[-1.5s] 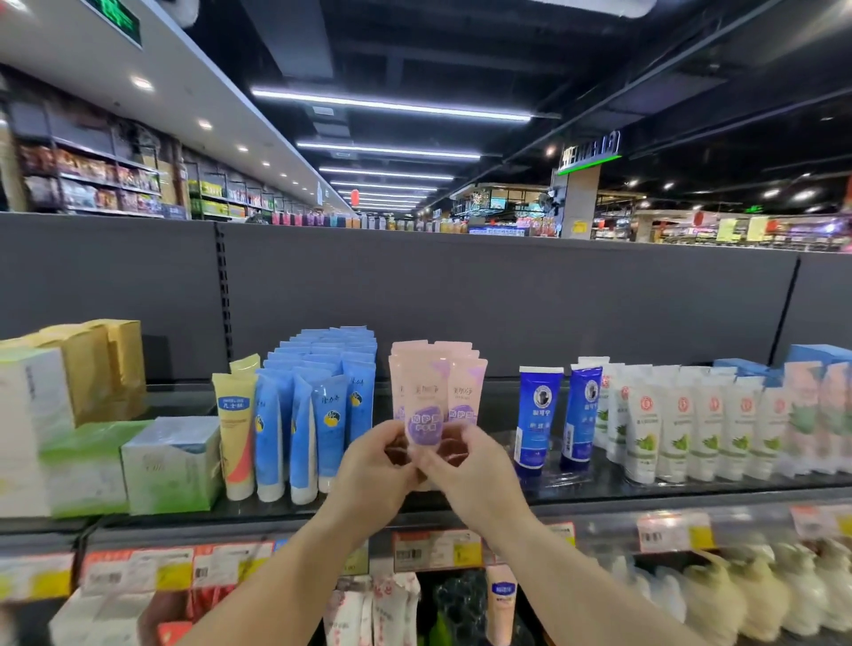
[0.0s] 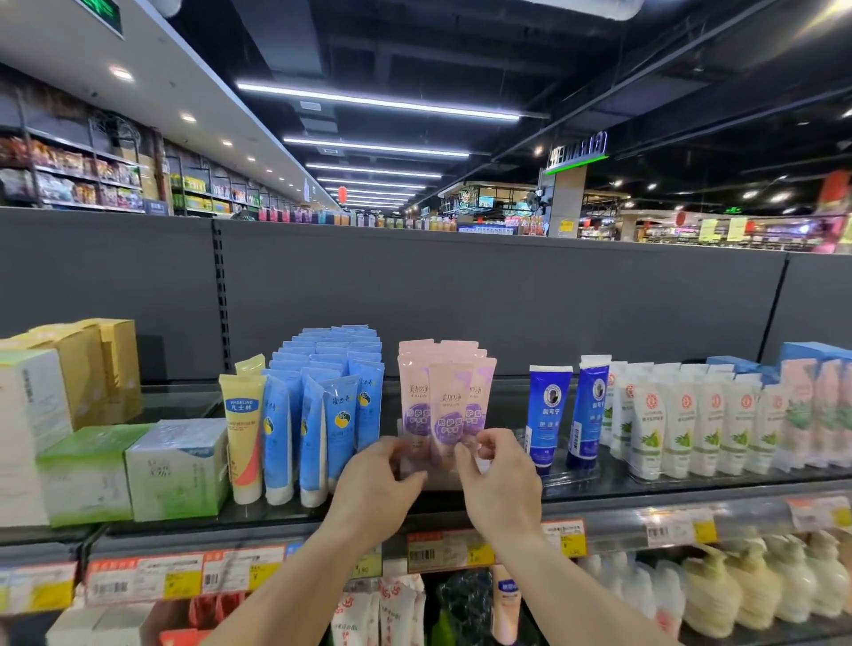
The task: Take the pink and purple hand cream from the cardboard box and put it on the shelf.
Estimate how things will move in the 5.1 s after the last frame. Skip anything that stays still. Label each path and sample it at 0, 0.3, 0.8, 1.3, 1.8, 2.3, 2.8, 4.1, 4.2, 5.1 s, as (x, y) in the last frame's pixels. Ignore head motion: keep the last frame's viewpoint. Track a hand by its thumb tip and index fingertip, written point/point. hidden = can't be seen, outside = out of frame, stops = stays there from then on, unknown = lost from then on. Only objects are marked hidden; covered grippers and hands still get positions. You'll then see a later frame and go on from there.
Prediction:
left hand: (426, 469)/(419, 436) (434, 461)/(431, 426) (425, 462)/(428, 435) (439, 465)/(436, 443) (446, 456)/(445, 438) (561, 469)/(538, 450) (547, 468)/(520, 440) (558, 454)/(528, 441) (556, 454)/(526, 441) (526, 463)/(507, 439)
right hand: (453, 444)/(469, 438) (460, 456)/(460, 440) (470, 443)/(470, 441) (458, 461)/(459, 444) (473, 461)/(471, 449) (596, 475)/(592, 446) (579, 447)/(588, 410) (579, 451)/(587, 430) (580, 450)/(589, 429) (576, 448)/(588, 422)

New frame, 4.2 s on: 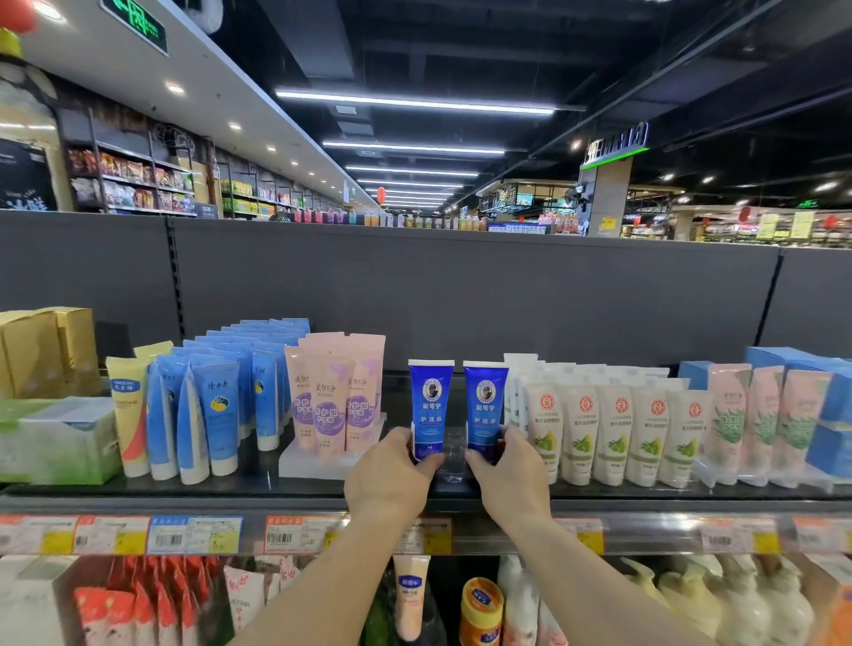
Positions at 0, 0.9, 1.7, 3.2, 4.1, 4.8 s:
left hand: (443, 451)/(419, 437) (404, 458)/(393, 434) (328, 458)/(315, 436) (575, 482)/(552, 459) (719, 502)/(689, 466) (778, 507)/(730, 472)
right hand: (470, 449)/(487, 428) (468, 446)/(491, 421) (454, 470)/(457, 453) (705, 474)/(688, 467) (821, 475)/(812, 464) (832, 481)/(809, 477)

